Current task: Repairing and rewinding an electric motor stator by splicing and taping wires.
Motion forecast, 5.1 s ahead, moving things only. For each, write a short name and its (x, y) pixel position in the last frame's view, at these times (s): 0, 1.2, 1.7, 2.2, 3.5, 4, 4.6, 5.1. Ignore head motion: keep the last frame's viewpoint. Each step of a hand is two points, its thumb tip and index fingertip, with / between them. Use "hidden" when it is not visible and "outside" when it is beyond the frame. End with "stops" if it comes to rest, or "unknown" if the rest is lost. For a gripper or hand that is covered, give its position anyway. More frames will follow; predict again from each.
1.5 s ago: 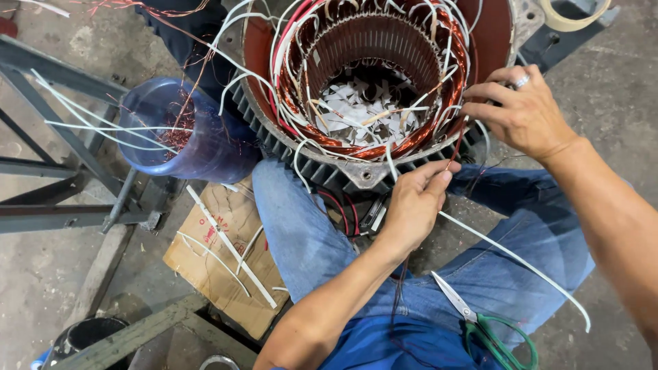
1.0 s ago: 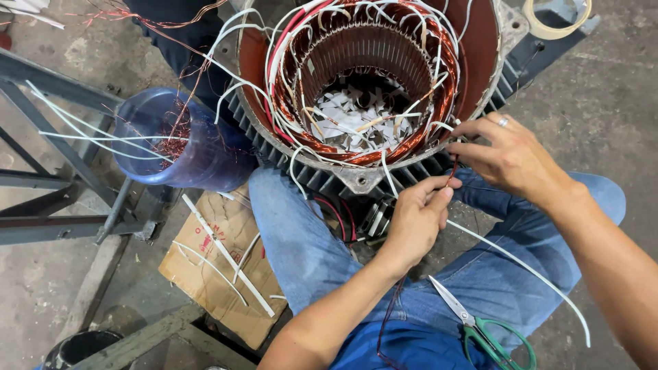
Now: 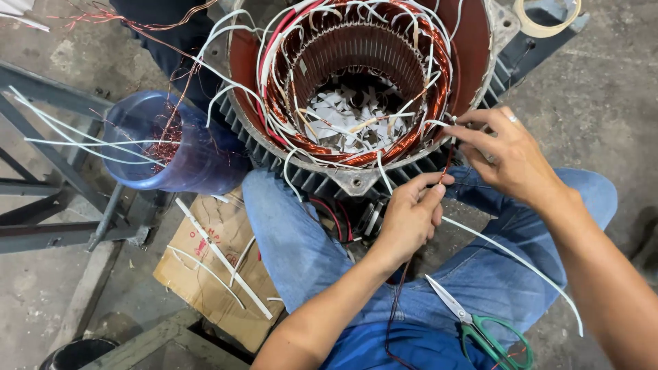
roll of amber polyimide tape: hidden hidden hidden (154, 295) (464, 178) (459, 171) (457, 182) (451, 187)
copper lead wires with white sleeve: (447, 166) hidden hidden (386, 216) (445, 170) (445, 164) (449, 162) (449, 171)
left hand: (439, 185)/(452, 181) outside outside (176, 322)/(168, 304) (440, 183)/(444, 168) (441, 165)/(440, 176) (446, 164)/(434, 190) (442, 164)/(440, 188)

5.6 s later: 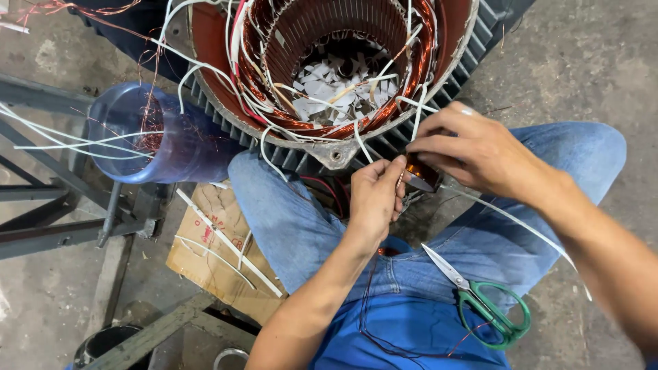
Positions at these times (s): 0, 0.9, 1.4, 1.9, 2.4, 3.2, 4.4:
roll of amber polyimide tape: (423, 173) (407, 158) (398, 166) (420, 165) (400, 158) (453, 190) (425, 198)
copper lead wires with white sleeve: (406, 162) (419, 157) (431, 159) (453, 153) (437, 162) (420, 167) (416, 170)
left hand: (403, 157)/(408, 180) (417, 173)/(431, 172) (436, 176)/(443, 178) (461, 185)/(470, 180) (429, 189)/(415, 159) (411, 177)/(420, 161) (408, 180)/(410, 181)
right hand: (432, 159)/(418, 139) (440, 153)/(446, 137) (433, 154)/(433, 155) (449, 148)/(455, 152) (443, 149)/(432, 157) (478, 221)/(477, 209) (437, 193)/(430, 172)

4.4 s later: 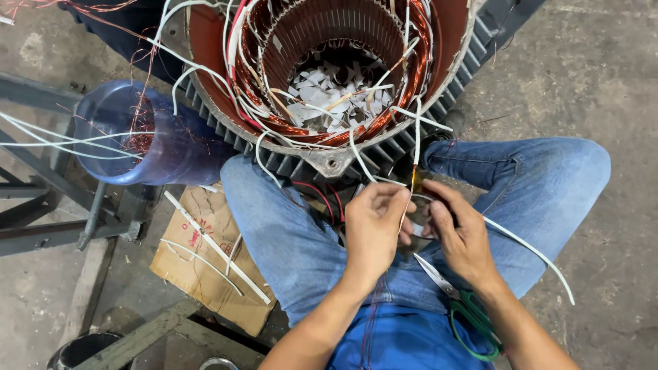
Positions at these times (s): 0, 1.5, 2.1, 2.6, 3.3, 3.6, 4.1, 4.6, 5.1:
roll of amber polyimide tape: (422, 211) (380, 178) (393, 203) (458, 218) (443, 212) (433, 207) (428, 221) (400, 222) (381, 190)
copper lead wires with white sleeve: (413, 183) (423, 188) (425, 182) (418, 184) (411, 186) (411, 183) (418, 188) (427, 189) (425, 190)
left hand: (405, 192)/(407, 193) (426, 233)/(420, 184) (415, 241)/(423, 244) (416, 178)/(426, 196) (416, 185)/(410, 194) (416, 187)/(407, 196) (417, 210)/(426, 212) (430, 217)/(471, 202) (427, 222)/(425, 184)
right hand: (433, 205)/(427, 184) (415, 197)/(395, 176) (402, 242)/(384, 202) (490, 246)/(491, 196) (456, 218)/(447, 188) (425, 217)/(423, 189) (435, 211)/(424, 195) (456, 259)/(428, 195) (434, 205)/(415, 179)

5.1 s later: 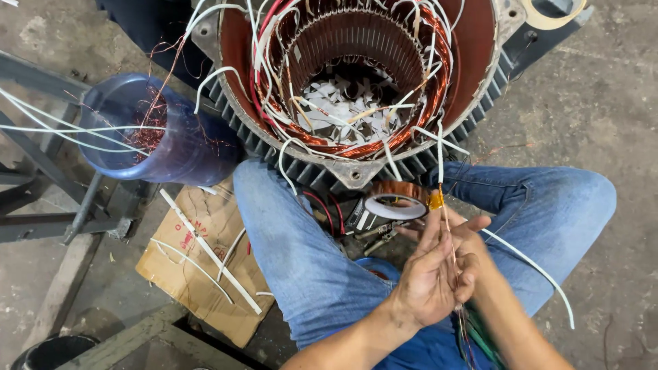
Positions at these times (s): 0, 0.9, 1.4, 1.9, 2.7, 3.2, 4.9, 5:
roll of amber polyimide tape: (396, 200) (469, 223) (475, 235) (438, 219) (419, 209) (418, 211) (422, 214) (420, 217)
copper lead wires with white sleeve: (443, 203) (435, 197) (433, 202) (422, 197) (434, 191) (432, 193) (433, 199) (433, 200)
left hand: (444, 234)/(443, 198) (423, 223)/(434, 200) (442, 199)/(434, 220) (429, 194)/(420, 200) outside (213, 15)/(228, 32) unknown
right hand: (449, 219)/(430, 193) (481, 252)/(498, 205) (498, 271)/(500, 245) (442, 206)/(433, 187) (437, 201)/(432, 182) (434, 205)/(430, 185) (435, 212)/(430, 188) (434, 213)/(430, 189)

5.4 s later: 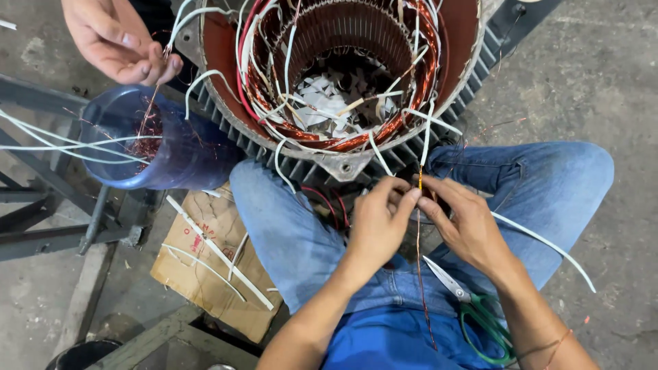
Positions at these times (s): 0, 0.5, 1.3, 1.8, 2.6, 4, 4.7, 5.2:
roll of amber polyimide tape: (424, 203) (427, 207) (429, 218) (460, 225) (425, 240) (374, 196) (376, 188) (372, 190)
copper lead wires with white sleeve: (419, 186) (408, 179) (414, 187) (434, 186) (405, 196) (421, 190) (422, 184) (418, 194)
left hand: (413, 186)/(409, 185) (409, 180)/(409, 186) (404, 206)/(409, 201) (424, 210)/(427, 186) (401, 221)/(405, 204) (423, 230)/(417, 187) (427, 226)/(420, 185) (417, 231)/(417, 195)
right hand: (422, 201)/(422, 177) (429, 199)/(425, 180) (439, 205)/(423, 195) (470, 209)/(453, 198) (420, 218)/(402, 208) (472, 148)/(447, 134) unknown

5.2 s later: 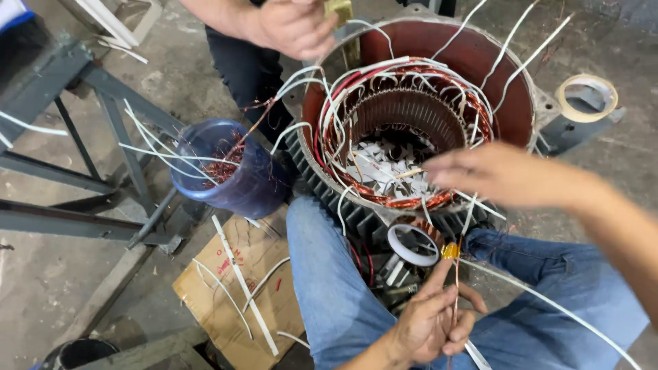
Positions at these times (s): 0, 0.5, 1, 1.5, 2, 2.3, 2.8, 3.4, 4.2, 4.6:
roll of amber polyimide tape: (414, 241) (411, 230) (505, 269) (530, 298) (483, 304) (456, 288) (438, 292) (394, 256) (400, 239) (499, 303)
copper lead wires with white sleeve: (458, 253) (453, 296) (467, 242) (478, 244) (457, 246) (452, 244) (446, 252) (455, 250) (452, 313) (464, 247)
left hand: (453, 287)/(456, 255) (451, 278)/(460, 280) (450, 269)/(467, 246) (471, 240)/(476, 250) (466, 250)/(455, 250) (455, 254)/(449, 249) (438, 266)/(438, 261) (442, 282)/(443, 245) (449, 284)/(457, 296) (449, 271)/(457, 247)
right hand: (440, 174)/(424, 164) (410, 249)/(401, 220) (515, 320)/(520, 249) (531, 340)/(563, 297) (498, 345)/(521, 304) (472, 272)/(447, 259) (443, 267)/(441, 262) (432, 283)/(431, 263) (411, 258)/(395, 200) (508, 364)/(521, 299)

